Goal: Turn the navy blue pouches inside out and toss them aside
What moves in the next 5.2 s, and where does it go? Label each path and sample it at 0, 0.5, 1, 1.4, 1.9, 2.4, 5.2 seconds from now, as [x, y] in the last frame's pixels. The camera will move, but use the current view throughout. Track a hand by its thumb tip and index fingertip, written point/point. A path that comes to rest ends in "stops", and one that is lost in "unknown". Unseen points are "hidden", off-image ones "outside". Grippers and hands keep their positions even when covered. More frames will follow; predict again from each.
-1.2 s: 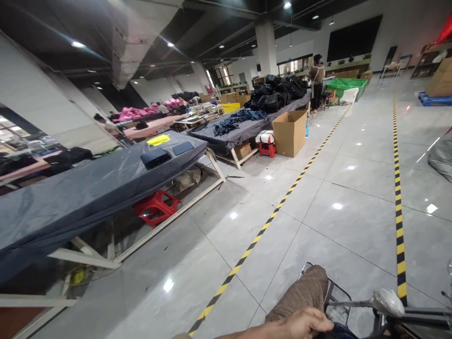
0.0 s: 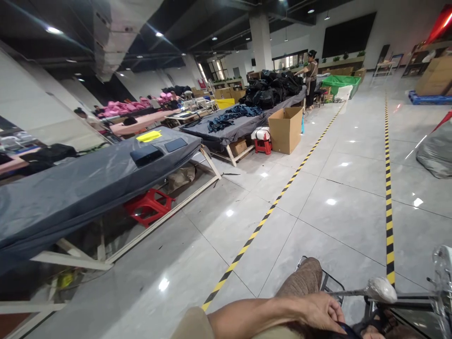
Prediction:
navy blue pouch: [349, 332] outside outside hidden hidden hidden hidden
navy blue pouch: hidden hidden hidden outside outside outside [374, 287]
left hand: outside/[336, 323] [343, 311]/[344, 318] [341, 311]/[333, 301] [345, 328]/[338, 312] outside outside [360, 246]/[352, 266]

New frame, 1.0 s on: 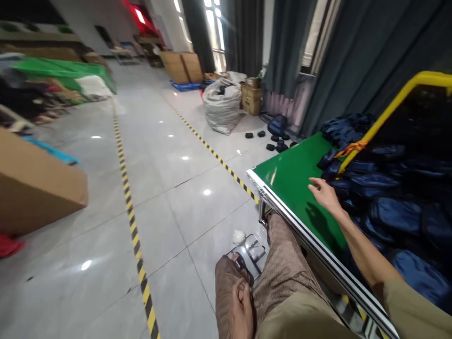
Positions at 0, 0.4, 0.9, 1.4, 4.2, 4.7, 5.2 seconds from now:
navy blue pouch: hidden [329, 195] [317, 192] [286, 236] [238, 249] [237, 243] [244, 243]
left hand: [247, 285]/[244, 281] [256, 285]/[251, 279] [272, 279]/[270, 277] [267, 239]/[272, 239] [211, 239]/[224, 252] [219, 239]/[228, 254] [226, 237]/[231, 249]
right hand: [310, 184]/[310, 178] [330, 211]/[334, 202] [326, 196]/[327, 202] unknown

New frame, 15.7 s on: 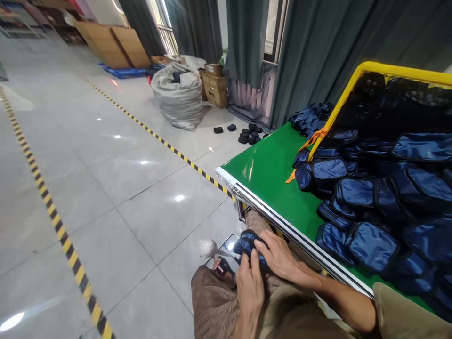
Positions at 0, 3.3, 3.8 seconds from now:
navy blue pouch: [250, 247] [213, 242] [210, 245]
right hand: [260, 236]/[263, 244] [213, 236]/[211, 240] [211, 226]/[218, 236]

